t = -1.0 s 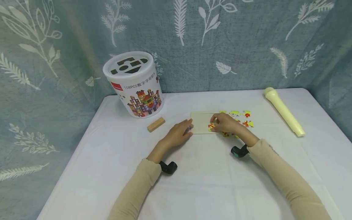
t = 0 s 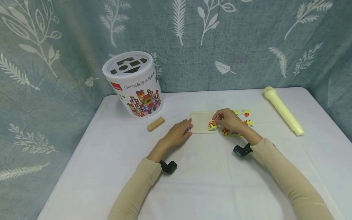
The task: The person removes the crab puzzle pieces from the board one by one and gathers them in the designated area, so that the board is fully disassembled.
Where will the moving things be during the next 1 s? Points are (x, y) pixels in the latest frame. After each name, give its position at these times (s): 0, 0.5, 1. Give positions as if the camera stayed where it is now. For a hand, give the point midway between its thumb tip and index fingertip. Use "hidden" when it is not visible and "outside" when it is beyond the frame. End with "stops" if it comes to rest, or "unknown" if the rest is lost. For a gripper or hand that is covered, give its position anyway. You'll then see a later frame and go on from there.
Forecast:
yellow and red crab puzzle piece: (213, 126) (238, 124) (250, 135)
right hand: (206, 122) (231, 119) (242, 128)

